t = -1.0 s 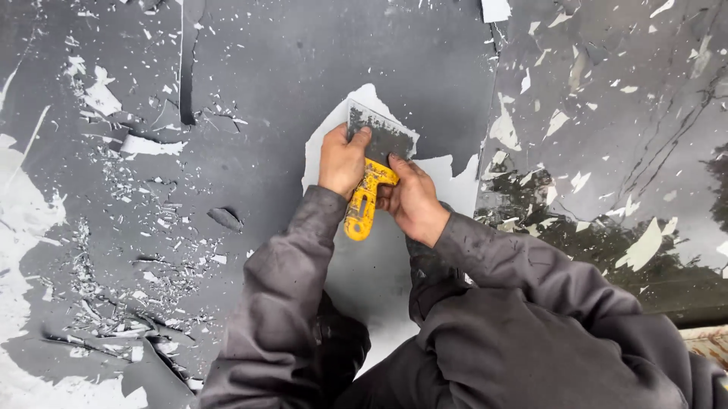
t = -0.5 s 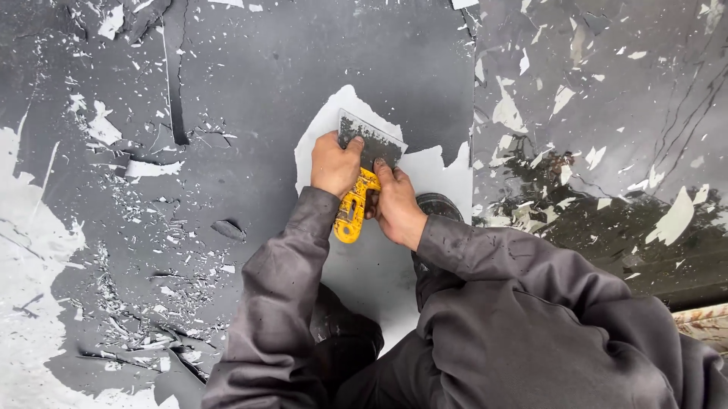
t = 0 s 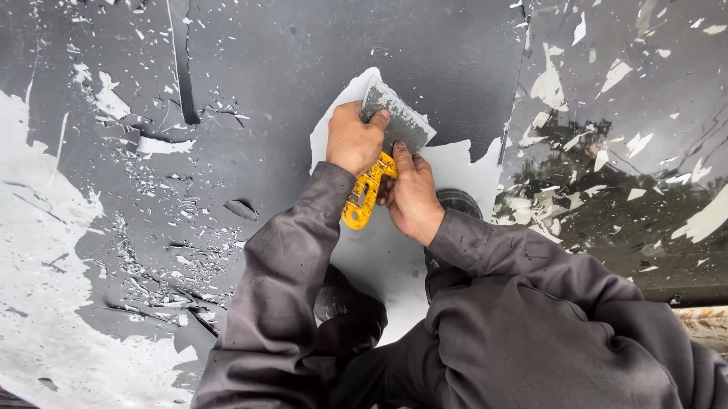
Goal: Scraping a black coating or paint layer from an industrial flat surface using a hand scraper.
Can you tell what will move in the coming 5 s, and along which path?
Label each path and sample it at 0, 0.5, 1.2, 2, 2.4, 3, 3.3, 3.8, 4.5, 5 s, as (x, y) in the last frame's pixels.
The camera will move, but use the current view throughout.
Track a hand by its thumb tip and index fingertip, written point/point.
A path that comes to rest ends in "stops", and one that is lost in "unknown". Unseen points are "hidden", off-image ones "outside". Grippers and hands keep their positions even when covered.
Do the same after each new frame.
yellow-handled metal scraper: (381, 157) (394, 163) (365, 164) (371, 166) (328, 164) (370, 170) (358, 161) (334, 175) (345, 157) (303, 154)
left hand: (384, 113)/(380, 116) (373, 123)/(380, 122) (326, 147)/(336, 143) (336, 145)/(356, 149) (290, 142)/(306, 149) (342, 160)/(370, 154) (336, 152)/(360, 146) (311, 170)/(332, 156) (320, 157)/(349, 142) (316, 175)/(316, 176)
right hand: (400, 146)/(392, 156) (410, 141)/(405, 138) (356, 153)/(374, 124) (364, 168)/(374, 149) (313, 161)/(323, 139) (359, 173)/(373, 154) (339, 164)/(353, 146) (322, 181)/(328, 156) (326, 161)/(341, 139) (302, 157)/(313, 137)

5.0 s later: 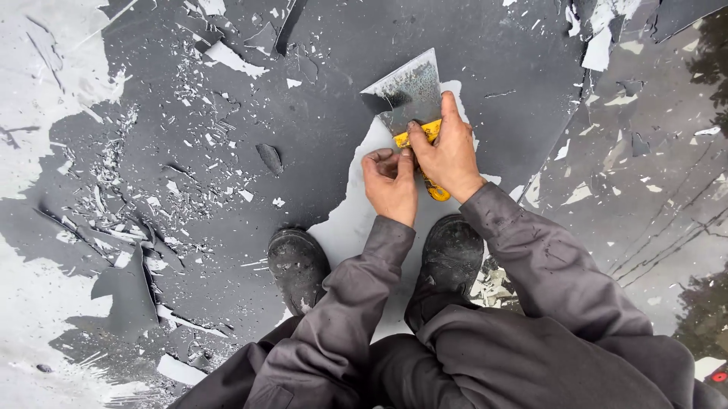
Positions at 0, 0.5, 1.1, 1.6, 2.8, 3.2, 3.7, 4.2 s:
yellow-handled metal scraper: (415, 125) (421, 127) (371, 182) (424, 168) (421, 163) (424, 141) (433, 138) (426, 135)
large black-and-white coating flake: (380, 102) (378, 117) (343, 173) (556, 55) stops
left hand: (402, 151)/(394, 152) (380, 135)/(360, 124) (322, 148)/(318, 138) (318, 125)/(325, 120) (395, 128)/(403, 133) (398, 88)/(410, 105) (394, 120)/(409, 112) (401, 122)/(408, 126)
right hand: (412, 128)/(436, 114) (415, 131)/(435, 117) (365, 186)/(376, 153) (419, 170)/(434, 153) (422, 152)/(432, 146) (422, 124)/(432, 121) (435, 128)/(446, 115) (426, 132)/(433, 119)

